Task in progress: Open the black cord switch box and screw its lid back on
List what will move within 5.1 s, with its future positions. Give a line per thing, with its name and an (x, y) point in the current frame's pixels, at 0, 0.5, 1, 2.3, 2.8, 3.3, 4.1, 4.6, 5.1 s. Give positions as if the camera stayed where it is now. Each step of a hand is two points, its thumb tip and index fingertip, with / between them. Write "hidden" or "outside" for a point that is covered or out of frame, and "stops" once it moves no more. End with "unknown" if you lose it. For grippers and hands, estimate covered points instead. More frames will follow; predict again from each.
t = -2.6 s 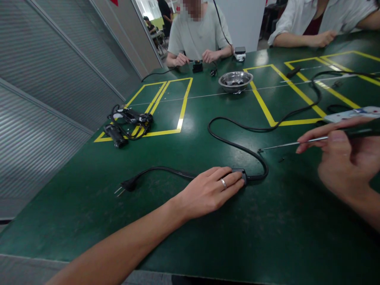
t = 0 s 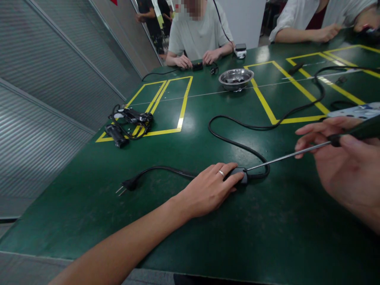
long screwdriver with dark green handle: (334, 141) (328, 139) (327, 141) (348, 132) hidden hidden (295, 148) stops
small black screw: (283, 159) (283, 159) (283, 159) (283, 159) hidden hidden (218, 175) (218, 177) (218, 179)
left hand: (236, 188)/(243, 175) (235, 187)/(243, 175) (234, 187)/(244, 175) (235, 187)/(245, 173) (229, 187)/(230, 165) (224, 189)/(228, 172) (215, 169)/(221, 172) (215, 168)/(219, 174) (215, 167)/(218, 174)
right hand: (335, 137)/(330, 128) (332, 133)/(325, 125) (333, 127)/(322, 128) (373, 105)/(350, 125) unknown

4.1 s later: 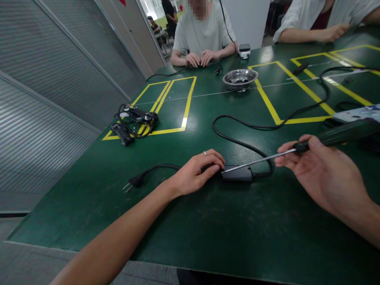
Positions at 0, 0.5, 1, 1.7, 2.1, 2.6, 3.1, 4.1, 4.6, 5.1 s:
long screwdriver with dark green handle: (300, 148) (301, 148) (301, 148) (301, 149) (301, 149) (302, 148) (298, 150) (302, 153) (303, 156) (305, 158)
left hand: (220, 167)/(226, 171) (220, 167)/(224, 172) (220, 166)/(222, 172) (220, 166)/(222, 172) (219, 166)/(222, 171) (219, 166)/(222, 172) (224, 176)/(225, 176) (227, 187)/(232, 168) stops
right hand: (309, 140)/(299, 142) (311, 139)/(301, 141) (309, 141)/(299, 144) (312, 140)/(301, 143) (313, 141)/(301, 143) (314, 140)/(302, 142) (308, 142)/(297, 145) (316, 156)/(304, 142) unknown

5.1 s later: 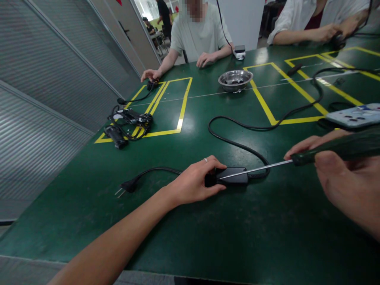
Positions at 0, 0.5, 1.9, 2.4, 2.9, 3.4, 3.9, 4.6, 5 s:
long screwdriver with dark green handle: (299, 159) (299, 156) (299, 154) (305, 144) (309, 146) (314, 151) (312, 150) (309, 151) (309, 151)
black switch box lid: (232, 174) (232, 174) (232, 174) (232, 174) (237, 174) (158, 163) (119, 162) (119, 156) (192, 158)
black switch box base: (232, 184) (232, 184) (232, 184) (232, 184) (236, 184) (160, 171) (123, 168) (127, 165) (127, 165)
black power cord with inline circuit board: (252, 177) (252, 177) (252, 177) (252, 177) (254, 176) (180, 163) (137, 160) (129, 162) (129, 162)
left hand: (223, 189)/(227, 169) (223, 188)/(227, 169) (223, 189)/(226, 170) (223, 188)/(227, 170) (241, 190)/(242, 167) (161, 174)/(162, 152) (132, 166)/(131, 155) (129, 157)/(128, 150) (192, 165)/(195, 151)
right hand: (306, 157)/(308, 149) (318, 154)/(316, 129) (295, 156)/(295, 148) (299, 148)/(299, 143) (288, 139)/(289, 141) (291, 144)/(297, 143) (292, 144)/(298, 145) (291, 143)/(299, 141) (243, 175)/(238, 148)

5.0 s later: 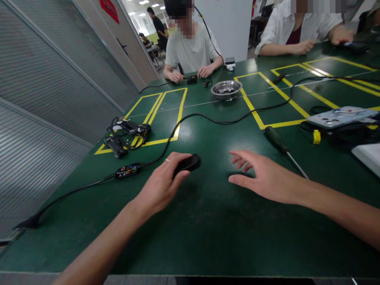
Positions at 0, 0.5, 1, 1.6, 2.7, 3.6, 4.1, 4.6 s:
black switch box lid: (187, 164) (241, 157) (267, 141) (269, 138) (260, 143) stops
black switch box base: (127, 175) (127, 175) (127, 175) (127, 175) (123, 173) (230, 182) (227, 189) (227, 189)
black power cord with inline circuit board: (126, 170) (126, 170) (126, 170) (109, 167) (104, 146) (184, 152) (223, 178) (227, 179)
left hand: (187, 170)/(190, 157) (228, 172)/(232, 152) (126, 175)/(127, 164) (120, 171)/(116, 164) (102, 149)/(109, 152) (195, 159)/(185, 147) (231, 188)/(222, 172) (225, 193)/(224, 174)
right hand: (232, 176)/(229, 152) (246, 152)/(239, 150) (270, 133)/(258, 133) (273, 126)/(261, 131) (125, 190)/(124, 177) (240, 194)/(242, 189) (247, 178)/(238, 172) (252, 179)/(241, 175)

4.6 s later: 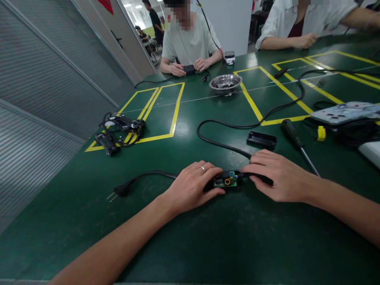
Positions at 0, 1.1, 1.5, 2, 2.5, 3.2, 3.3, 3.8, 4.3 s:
black switch box lid: (262, 140) (262, 140) (262, 140) (262, 140) (260, 140) (262, 148) (262, 148) (266, 142) (277, 131)
left hand: (224, 193)/(222, 173) (223, 193)/(225, 172) (224, 193)/(226, 174) (205, 183)/(209, 182) stops
right hand: (253, 179)/(241, 174) (251, 181)/(243, 176) (249, 182)/(243, 180) (248, 182)/(244, 181) (260, 149)/(261, 128) (262, 156)/(265, 142) (263, 154)/(265, 141) (263, 151)/(269, 131) (275, 142)/(290, 112)

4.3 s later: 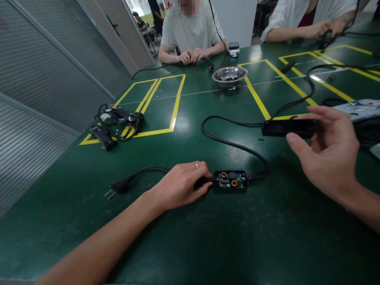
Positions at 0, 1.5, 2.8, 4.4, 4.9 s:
long screwdriver with dark green handle: (297, 122) (297, 122) (297, 122) (354, 113) (340, 118)
black switch box lid: (290, 127) (253, 168) (241, 172) stops
black power cord with inline circuit board: (230, 179) (231, 177) (254, 175) stops
left hand: (209, 184)/(211, 179) (211, 180)/(215, 176) (226, 197)/(233, 167) (229, 191)/(241, 176) (229, 191)/(242, 176)
right hand: (287, 140)/(308, 106) (257, 183)/(245, 149) (270, 152)/(267, 144) (375, 104)/outside (361, 110)/outside

